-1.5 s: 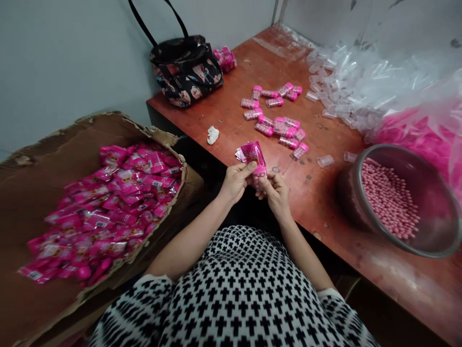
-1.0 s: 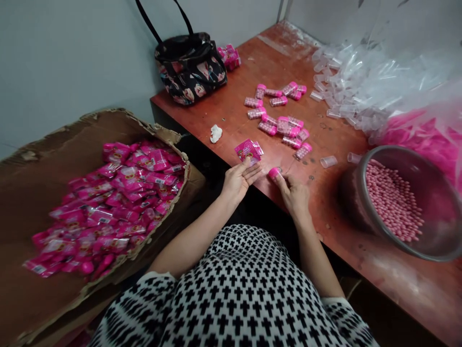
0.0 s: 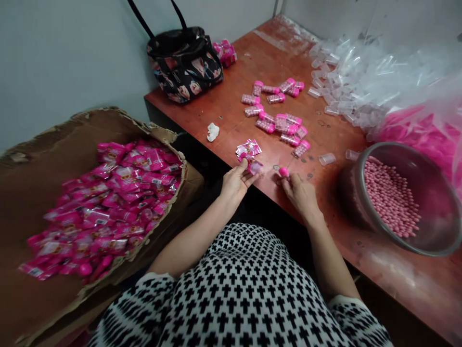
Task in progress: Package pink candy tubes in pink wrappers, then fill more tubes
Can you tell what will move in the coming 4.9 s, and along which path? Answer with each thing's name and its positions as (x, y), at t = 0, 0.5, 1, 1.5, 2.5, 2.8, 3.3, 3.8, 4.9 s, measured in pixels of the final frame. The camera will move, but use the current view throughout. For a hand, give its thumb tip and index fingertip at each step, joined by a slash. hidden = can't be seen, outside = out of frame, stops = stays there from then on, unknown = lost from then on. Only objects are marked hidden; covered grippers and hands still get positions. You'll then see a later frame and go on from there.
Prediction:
pink-capped candy tube: (286, 177) (269, 180) (267, 178) (268, 178) (262, 172) (218, 153) hidden hidden hidden
pink printed wrapper: (251, 165) (257, 167) (260, 160) (264, 162) (259, 165) (223, 155) hidden hidden hidden
pink printed wrapper: hidden hidden hidden hidden hidden hidden (249, 151) (253, 162) (248, 161)
left hand: (248, 159)/(248, 163) (254, 160)/(255, 164) (268, 165)/(266, 171) (271, 169)/(270, 177) (267, 176)/(265, 180) (224, 167)/(235, 166) (248, 153)/(250, 148) (252, 158)/(254, 152) (254, 162)/(251, 166)
right hand: (281, 181)/(282, 183) (266, 182)/(265, 188) (265, 182)/(264, 186) (266, 180)/(264, 186) (269, 180)/(270, 179) (264, 175)/(266, 176) (265, 170)/(266, 175) (258, 150)/(264, 144) (254, 154)/(258, 147)

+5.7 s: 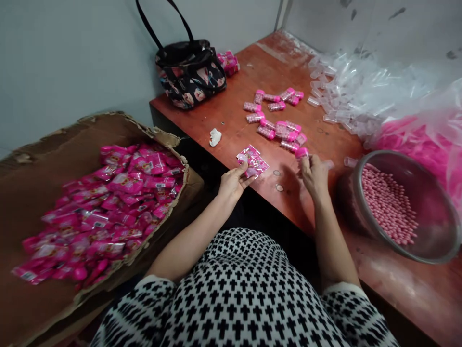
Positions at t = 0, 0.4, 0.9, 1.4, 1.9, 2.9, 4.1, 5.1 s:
pink-capped candy tube: (302, 156) (263, 182) (263, 180) (264, 178) (263, 177) (256, 178) (156, 143) hidden
pink printed wrapper: (248, 167) (253, 167) (258, 165) (261, 158) (259, 161) (251, 170) (160, 145) hidden
left hand: (248, 162)/(245, 167) (251, 161)/(250, 165) (259, 162)/(257, 166) (266, 167)/(260, 176) (267, 170)/(262, 179) (263, 179)/(261, 185) (164, 159)/(189, 155) (257, 169)/(257, 162)
right hand: (301, 158)/(298, 163) (266, 181)/(264, 182) (266, 179)/(263, 181) (266, 178)/(262, 182) (267, 177)/(265, 179) (258, 187)/(259, 187) (249, 178)/(253, 176) unknown

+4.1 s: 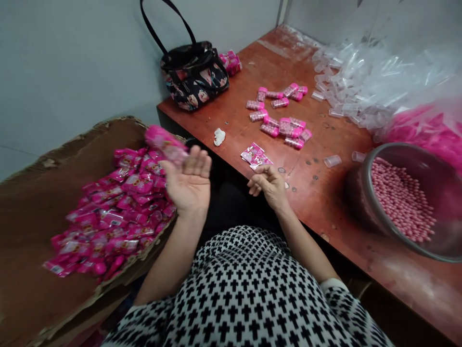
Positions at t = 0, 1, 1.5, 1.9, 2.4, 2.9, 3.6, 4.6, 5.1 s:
pink-capped candy tube: (305, 136) (305, 136) (305, 136) (305, 136) (305, 136) (305, 136) (305, 136) (305, 136) (315, 124)
pink printed wrapper: hidden (265, 170) (252, 149) (250, 144) (250, 143) (259, 150) (271, 155) (261, 156) (253, 155)
left hand: (171, 157)/(195, 153) (261, 166)/(261, 159) (249, 147)/(249, 153) (243, 143)/(244, 150) (250, 147)/(245, 144) (257, 144)/(253, 144) (277, 156)/(271, 160) (263, 159)/(260, 162) (253, 151)/(250, 157)

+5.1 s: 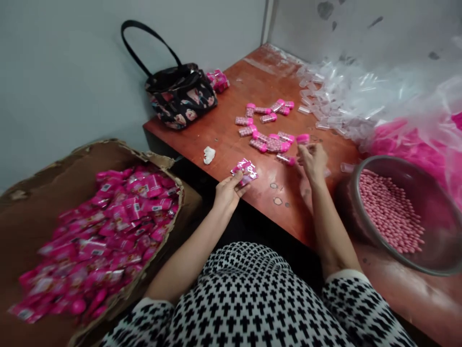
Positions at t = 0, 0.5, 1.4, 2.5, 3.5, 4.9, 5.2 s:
pink-capped candy tube: (302, 141) (261, 187) (262, 184) (259, 186) (251, 189) hidden hidden
pink printed wrapper: (243, 175) (250, 177) (257, 166) (257, 173) (248, 176) hidden hidden
left hand: (243, 172)/(240, 177) (249, 169)/(249, 172) (264, 176)/(261, 178) (264, 183)/(262, 187) (254, 184)/(252, 189) (248, 175)/(249, 170) (251, 177)/(253, 170)
right hand: (299, 147)/(301, 149) (261, 191)/(264, 189) (261, 189)/(264, 188) (262, 191)/(264, 190) (256, 196)/(258, 190) (259, 180)/(261, 184) (257, 169)/(261, 163)

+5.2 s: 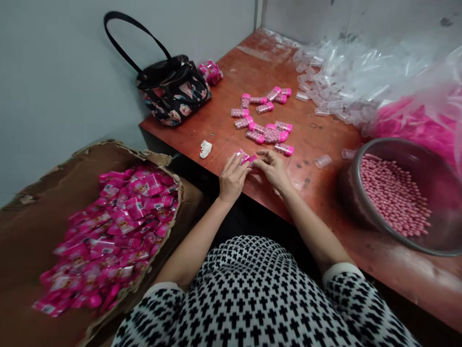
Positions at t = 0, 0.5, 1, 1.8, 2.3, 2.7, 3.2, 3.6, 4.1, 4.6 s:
pink-capped candy tube: (284, 149) (283, 147) (281, 156) (264, 169) (268, 184) (259, 187) (259, 183) (259, 182) (259, 177) (245, 178)
pink printed wrapper: (248, 160) (252, 171) (247, 170) (250, 170) (247, 175) (250, 172) (253, 165) (255, 164) (256, 166) (243, 170)
left hand: (249, 169)/(250, 161) (252, 169)/(250, 171) (246, 168)/(244, 172) (254, 170)/(253, 178) (245, 167)/(244, 173) (249, 167)/(249, 172) (259, 171)/(256, 172) (262, 173)/(257, 181) (263, 178)/(261, 186) (247, 183)/(248, 189)
right hand: (255, 160)/(258, 154) (270, 149)/(272, 148) (296, 153)/(297, 151) (260, 173)/(265, 170) (269, 180)/(268, 180) (260, 189)/(260, 185) (259, 187)/(261, 184) (261, 184)/(261, 184) (260, 184)/(264, 184) (252, 186)/(257, 183)

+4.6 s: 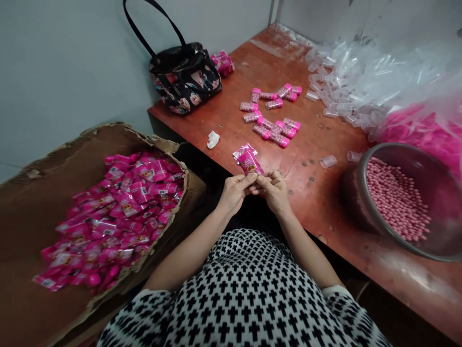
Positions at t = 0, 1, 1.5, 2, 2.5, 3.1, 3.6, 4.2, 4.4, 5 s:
pink-capped candy tube: (274, 128) (274, 128) (278, 126) (270, 137) (252, 173) (253, 170) (252, 168) (251, 175) (251, 172) (255, 177)
pink printed wrapper: hidden (254, 153) (248, 165) (234, 156) (241, 153) (247, 151) (248, 151) (249, 172) (249, 168) (251, 167)
left hand: (255, 174)/(254, 180) (254, 163)/(251, 153) (248, 163)/(246, 168) (234, 155)/(235, 158) (243, 153)/(243, 159) (255, 159)/(254, 165) (258, 160)/(255, 168) (260, 165)/(256, 175) (257, 163)/(253, 174) (255, 166)/(255, 174)
right hand: (259, 178)/(263, 177) (257, 154)/(262, 148) (273, 124)/(281, 132) (269, 141)/(273, 146) (254, 176)/(259, 178) (256, 174)/(259, 176) (249, 180)/(260, 162) (239, 175)/(247, 166) (243, 174)/(249, 162) (256, 181)/(258, 182)

